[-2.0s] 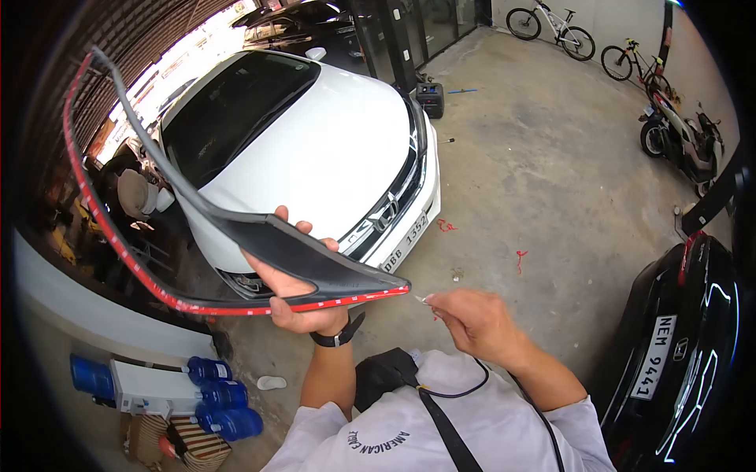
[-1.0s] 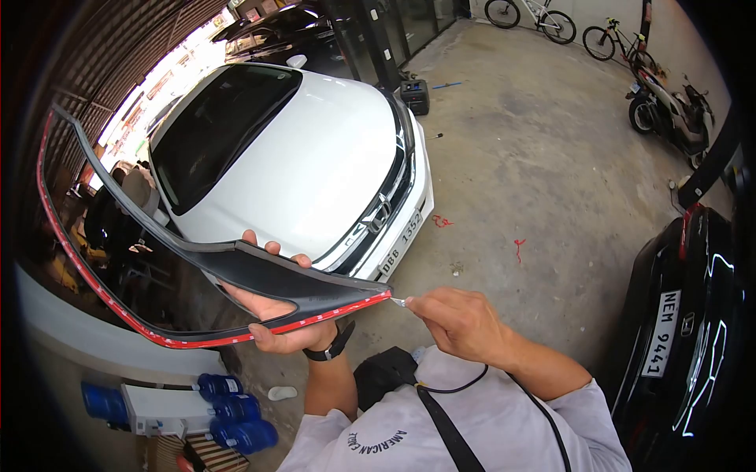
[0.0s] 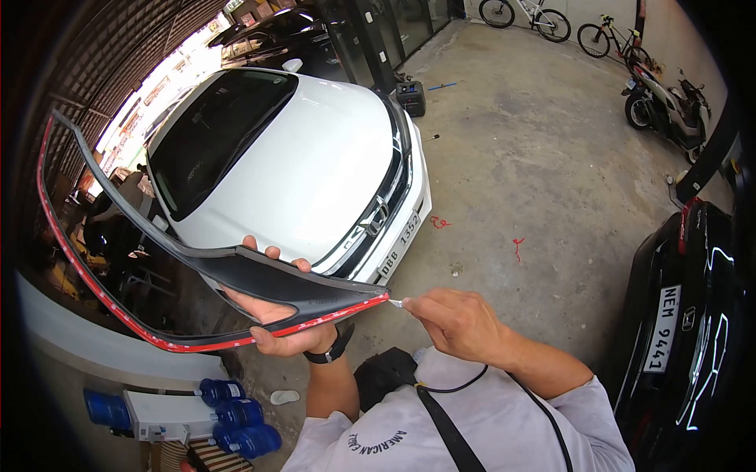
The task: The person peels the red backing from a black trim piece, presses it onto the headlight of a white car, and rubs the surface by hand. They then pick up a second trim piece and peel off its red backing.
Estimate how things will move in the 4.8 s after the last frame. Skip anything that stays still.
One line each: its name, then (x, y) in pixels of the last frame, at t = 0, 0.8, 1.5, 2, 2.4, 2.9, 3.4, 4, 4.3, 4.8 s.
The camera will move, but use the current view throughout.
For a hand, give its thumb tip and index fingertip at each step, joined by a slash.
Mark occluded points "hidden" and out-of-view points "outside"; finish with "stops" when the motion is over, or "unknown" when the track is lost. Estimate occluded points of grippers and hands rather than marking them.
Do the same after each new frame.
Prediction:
small metal knife: (400, 303) (398, 306) (395, 309) (395, 311) (395, 311) (394, 311) (394, 313) (395, 311) (407, 314) (405, 319)

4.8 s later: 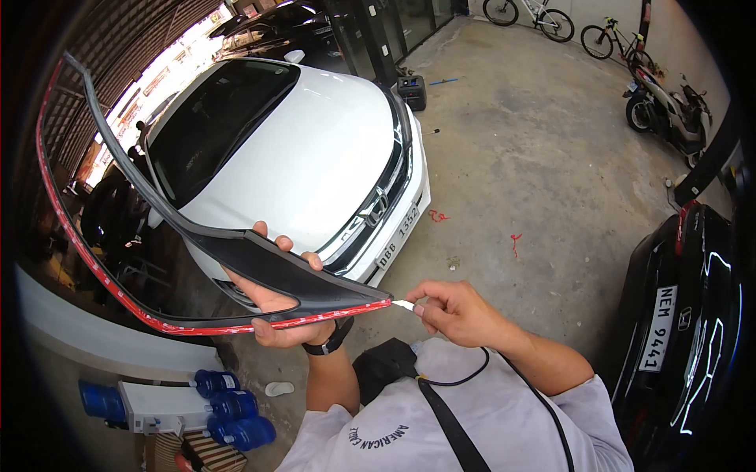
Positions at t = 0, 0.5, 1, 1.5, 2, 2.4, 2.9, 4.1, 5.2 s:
black headlight trim piece: (242, 250) (242, 249) (249, 246) (284, 233) (306, 227) (303, 227) (299, 229) (298, 227) (260, 242)
small metal knife: (409, 306) (407, 306) (408, 357) (408, 315) (409, 315) (410, 311) (409, 313) (411, 310) (429, 301)
red tape backing strip: (144, 317) (145, 313) (154, 308) (199, 251) (230, 233) (222, 231) (217, 237) (214, 235) (166, 307)
left hand: (259, 327)/(222, 240) (257, 322)/(223, 239) (266, 315)/(233, 235) (259, 281)/(273, 218) (277, 259)/(301, 210) (276, 261)/(296, 212) (274, 266)/(290, 216) (275, 266)/(289, 214) (280, 308)/(244, 233)
right hand: (420, 307)/(408, 301) (419, 309)/(408, 304) (421, 323)/(411, 320) (430, 313)/(412, 306) (433, 321)/(415, 311) (436, 322)/(420, 311) (439, 316)/(416, 312) (437, 317)/(418, 310) (402, 290)/(399, 304)

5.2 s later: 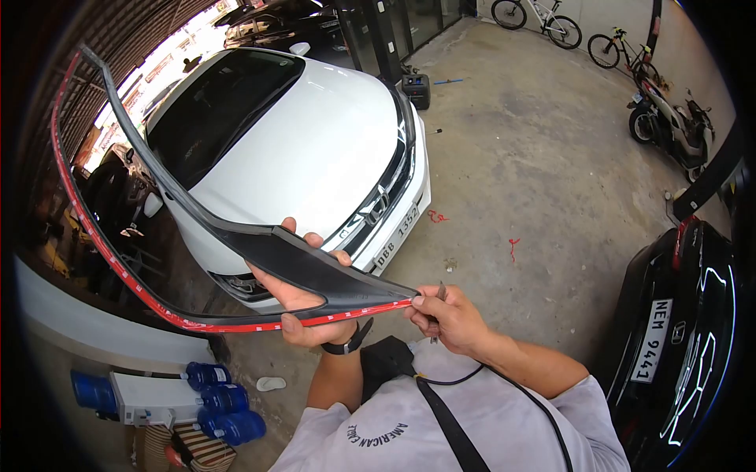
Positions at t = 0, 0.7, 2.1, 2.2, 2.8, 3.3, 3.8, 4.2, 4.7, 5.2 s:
black headlight trim piece: (267, 244) (280, 240) (285, 238) (285, 238) (286, 237) (289, 239) (314, 245) (315, 244) (320, 253) (323, 257)
small metal knife: (438, 309) (428, 317) (422, 316) (422, 315) (422, 315) (419, 317) (428, 326) (438, 329) (438, 334) (415, 357)
red tape backing strip: (165, 314) (189, 270) (194, 265) (194, 265) (194, 264) (197, 262) (231, 250) (232, 248) (237, 245) (237, 236)
left hand: (289, 318)/(250, 235) (270, 294)/(268, 229) (273, 289)/(275, 225) (273, 289)/(275, 225) (275, 288)/(274, 224) (277, 288)/(281, 226) (286, 275)/(305, 226) (289, 275)/(308, 227) (299, 273)/(317, 232) (307, 273)/(321, 233)
right hand: (411, 297)/(407, 311) (444, 316)/(435, 312) (439, 315)/(432, 314) (438, 315)/(430, 314) (438, 316)/(432, 314) (436, 318)/(429, 315) (437, 324)/(433, 320) (430, 334)/(428, 327) (426, 334)/(422, 330) (426, 343)/(423, 336)

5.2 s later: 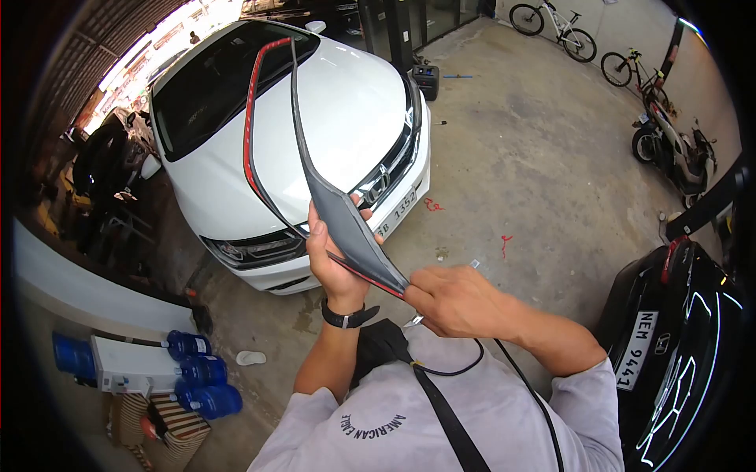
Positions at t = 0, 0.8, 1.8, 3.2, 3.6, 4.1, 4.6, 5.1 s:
black headlight trim piece: (334, 208) (352, 208) (388, 148) (244, 274) (277, 326) (220, 332) (224, 303) (202, 280)
small metal knife: (416, 320) (437, 267) (579, 209) (501, 309) (490, 238) (338, 293) (283, 275) (252, 273)
red tape backing strip: (249, 177) (283, 161) (455, 193) (324, 349) hidden hidden hidden hidden
left hand: (316, 221)/(332, 187) (341, 224)/(345, 191) (379, 215)/(309, 165) (281, 361)/(216, 339) (267, 372)/(229, 350) (211, 351)/(200, 334) (212, 319)/(210, 301) (191, 292)/(173, 266)
right hand: (428, 307)/(426, 298) (425, 273)/(425, 256) (570, 188)/(564, 189) (496, 306)/(491, 305) (474, 241)/(469, 236) (318, 291)/(319, 290) (273, 266)/(274, 281) (246, 266)/(245, 274)

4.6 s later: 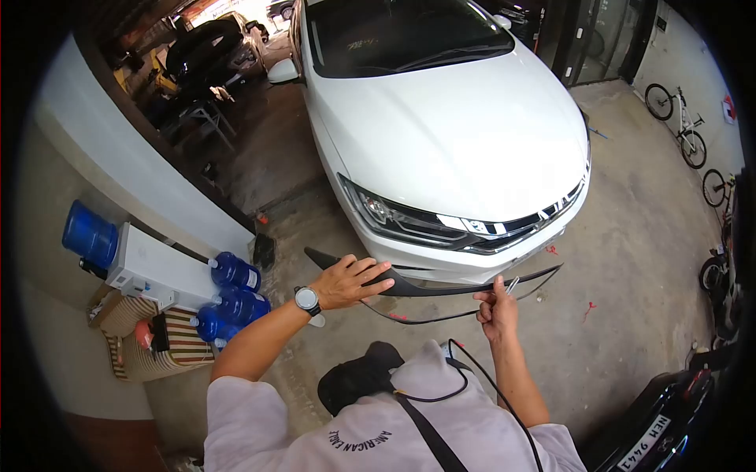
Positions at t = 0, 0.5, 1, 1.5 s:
black headlight trim piece: (408, 288) (364, 240) (346, 236) (349, 246)
small metal knife: (509, 287) (462, 266) (417, 265) (420, 267)
left hand: (366, 297)/(393, 281) (336, 246)/(317, 201) (326, 199)/(325, 204) (330, 212)/(326, 214)
right hand: (501, 273)/(489, 288) (452, 254)/(442, 261) (409, 252)/(400, 256) (409, 257)/(402, 262)

